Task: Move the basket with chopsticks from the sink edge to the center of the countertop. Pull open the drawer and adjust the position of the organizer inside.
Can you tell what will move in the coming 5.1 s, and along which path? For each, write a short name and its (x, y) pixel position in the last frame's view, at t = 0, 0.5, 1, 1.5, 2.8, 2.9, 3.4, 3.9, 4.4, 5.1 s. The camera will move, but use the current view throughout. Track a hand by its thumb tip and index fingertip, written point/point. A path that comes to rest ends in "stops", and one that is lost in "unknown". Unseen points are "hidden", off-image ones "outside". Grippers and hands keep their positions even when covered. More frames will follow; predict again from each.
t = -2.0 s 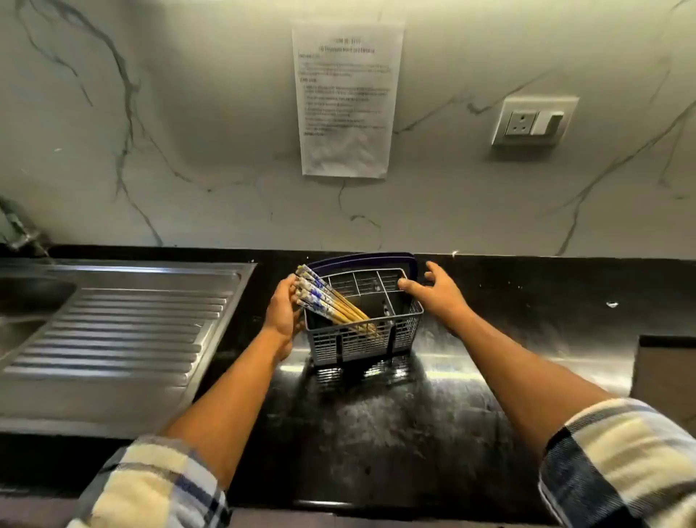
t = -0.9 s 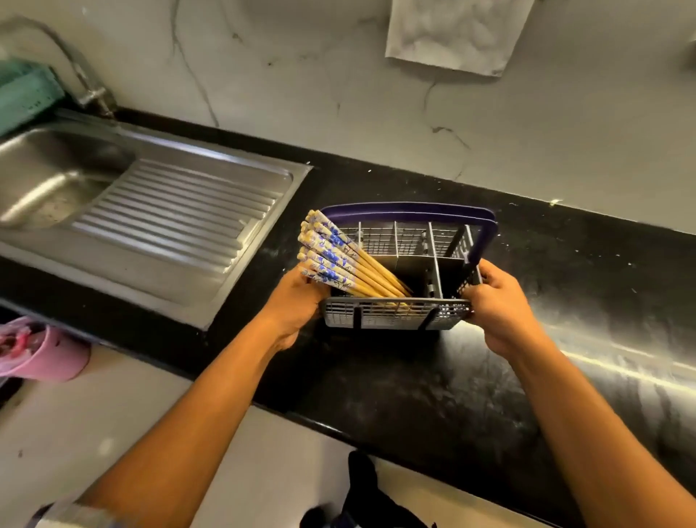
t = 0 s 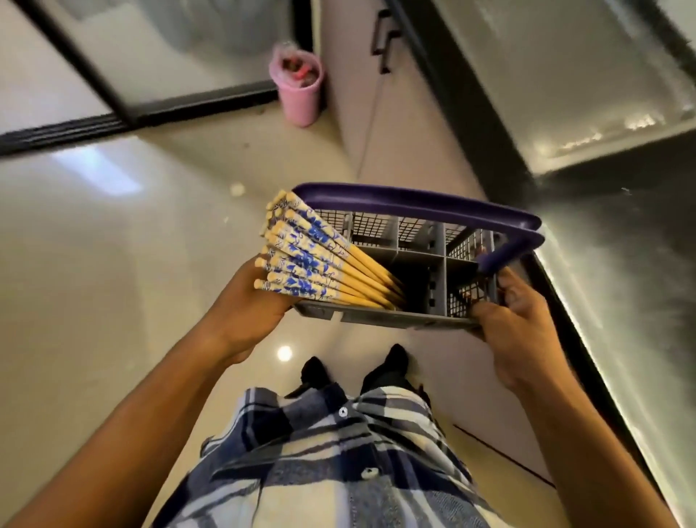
gray cutlery basket with purple handle: (400, 263) (147, 259) outside outside hidden hidden hidden hidden hidden hidden
bunch of blue-patterned wooden chopsticks: (324, 259) (64, 311) outside outside hidden hidden hidden hidden hidden hidden
left hand: (308, 282)/(333, 272) (61, 342)/(42, 322) outside outside unknown
right hand: (466, 302)/(461, 259) (236, 241)/(191, 209) outside outside outside unknown

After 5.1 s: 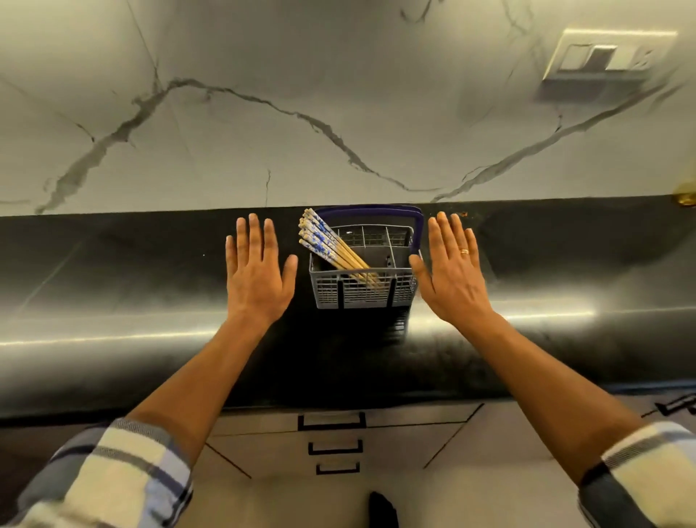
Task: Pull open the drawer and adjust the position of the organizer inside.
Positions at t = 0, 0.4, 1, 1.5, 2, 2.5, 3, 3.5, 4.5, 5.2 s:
kitchen drawer with black handle: (332, 419) (332, 419) (332, 419) (332, 419) (333, 426) (332, 439) (345, 495) outside stops
white slotted plastic organizer: hidden hidden hidden hidden hidden hidden (366, 486) (366, 486) (344, 500) (403, 499)
left hand: (290, 260)/(262, 226) (295, 339)/(268, 298) (321, 450)/(323, 427) (321, 440)/(331, 421) (318, 449)/(330, 430) (322, 468)/(332, 450) outside outside (298, 521)/(298, 496) (345, 525)/(346, 492)
right hand: (417, 258)/(437, 223) (403, 349)/(425, 308) (375, 449)/(369, 422) (349, 442)/(342, 424) (349, 460)/(342, 435) (354, 484)/(344, 458) outside outside (394, 519)/(397, 490) (451, 520)/(446, 496)

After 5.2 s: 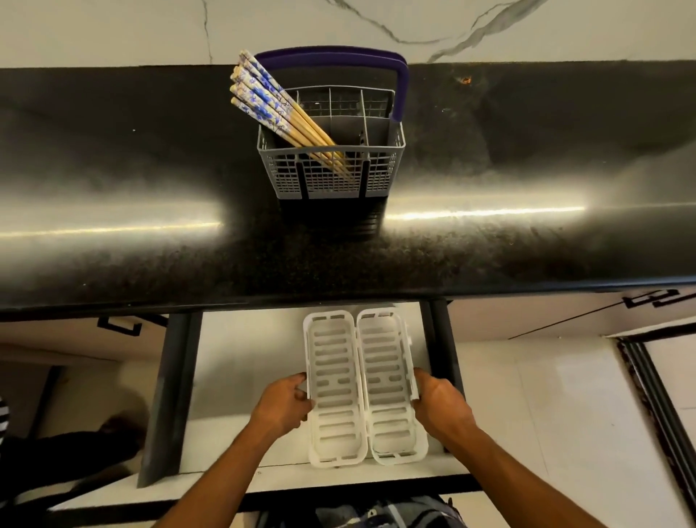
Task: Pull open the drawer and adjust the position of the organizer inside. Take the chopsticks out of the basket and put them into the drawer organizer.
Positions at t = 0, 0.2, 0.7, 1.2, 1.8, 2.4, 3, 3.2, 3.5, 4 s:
pair of blue-patterned wooden chopsticks: hidden hidden hidden (252, 85) outside (411, 222) (384, 374) (382, 378) (370, 380) (364, 383)
left hand: (309, 403)/(312, 376) (305, 403)/(313, 385) (293, 315)/(292, 301) (266, 117)/(269, 123) outside (398, 166)/(402, 160) (381, 333)/(385, 331) (375, 340)/(372, 332) (352, 347)/(347, 336) (343, 347)/(339, 336)
right hand: (408, 398)/(406, 379) (406, 399)/(404, 378) (378, 279)/(377, 267) (276, 122)/(278, 120) (269, 17)/(259, 8) (401, 260)/(393, 260) (379, 386)/(375, 383) (376, 388)/(373, 388) (370, 388)/(369, 393) (373, 389)/(374, 390)

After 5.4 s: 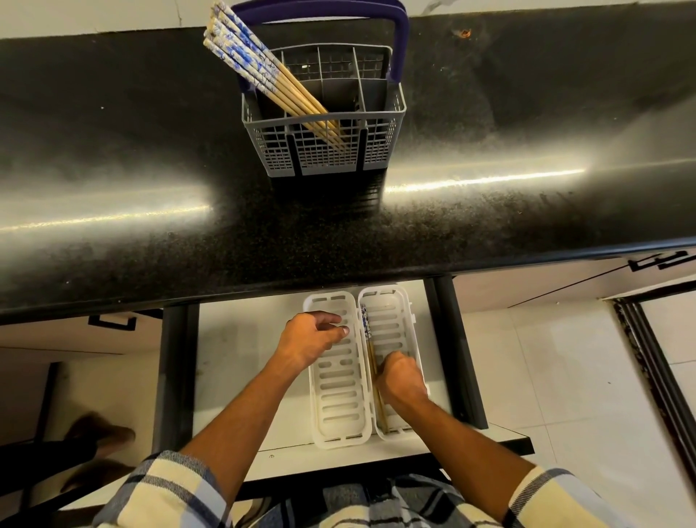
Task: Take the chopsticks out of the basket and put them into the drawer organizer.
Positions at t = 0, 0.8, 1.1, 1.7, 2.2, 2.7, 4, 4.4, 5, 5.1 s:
pair of blue-patterned wooden chopsticks: hidden hidden hidden (269, 84) (267, 88) outside (372, 134) (387, 226) (397, 352) (397, 361)
left hand: (347, 331)/(340, 320) (340, 304)/(339, 302) (265, 140)/(270, 136) (228, 55)/(206, 30) (227, 44)/(213, 39) outside outside (387, 118)/(388, 85) (394, 291)/(388, 256) (381, 297)/(376, 272)
right hand: (380, 372)/(381, 374) (369, 318)/(367, 320) (336, 149)/(334, 142) (265, 79)/(272, 77) (263, 74)/(270, 80) outside (370, 149)/(354, 160) (387, 230)/(379, 230) (394, 352)/(384, 355) (391, 358)/(384, 365)

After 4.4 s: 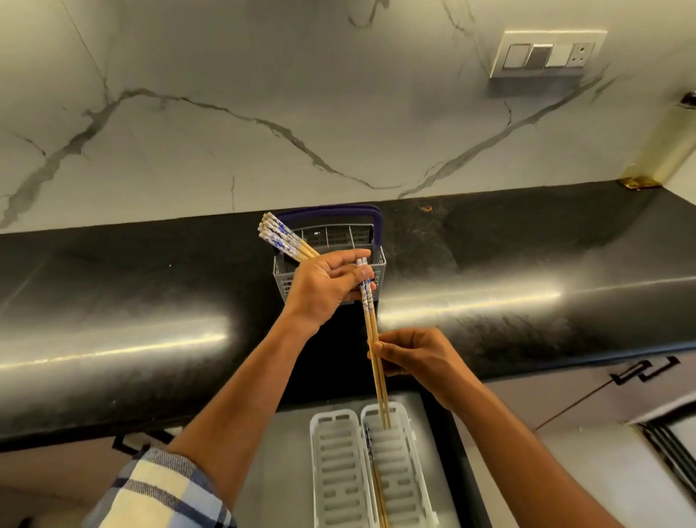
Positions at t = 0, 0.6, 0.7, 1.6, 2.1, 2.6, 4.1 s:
pair of blue-patterned wooden chopsticks: (374, 343) (394, 459) (397, 474) (383, 494) (384, 496) (385, 497) hidden
left hand: (368, 275)/(368, 256) (387, 399)/(381, 370) (377, 406)/(372, 384) (331, 420)/(339, 417) (332, 415)/(338, 413) (333, 416)/(339, 413) (267, 229)/(260, 223)
right hand: (374, 346)/(369, 346) (394, 465)/(385, 467) (393, 474)/(386, 481) (391, 480)/(384, 487) (388, 484)/(386, 486) (384, 487)/(385, 487) (310, 241)/(312, 239)

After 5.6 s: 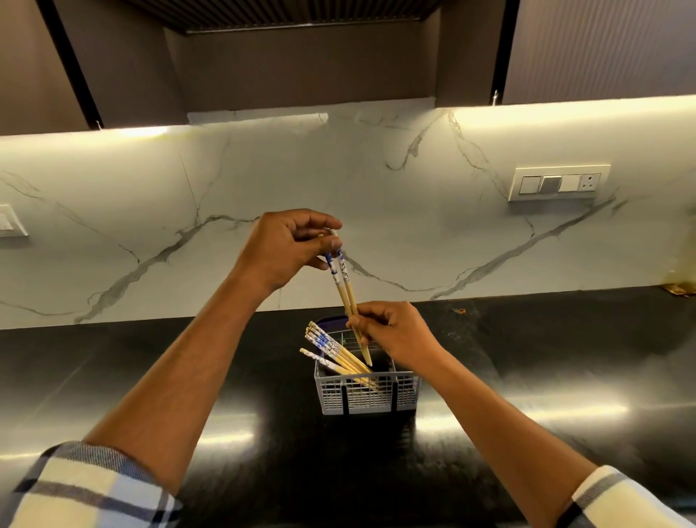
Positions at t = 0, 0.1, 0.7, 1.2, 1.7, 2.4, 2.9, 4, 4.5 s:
pair of blue-patterned wooden chopsticks: (350, 300) (358, 308) (389, 335) (405, 413) (428, 517) outside outside outside outside
left hand: (334, 242)/(339, 225) (340, 242)/(343, 220) (383, 273)/(377, 241) (392, 348)/(386, 322) (417, 443)/(414, 415) outside/(395, 516) outside (369, 525)/(374, 522) (365, 488)/(370, 480)
right hand: (355, 321)/(346, 317) (359, 325)/(351, 324) (386, 349)/(376, 352) (406, 406)/(397, 411) (425, 504)/(419, 505) outside outside outside outside

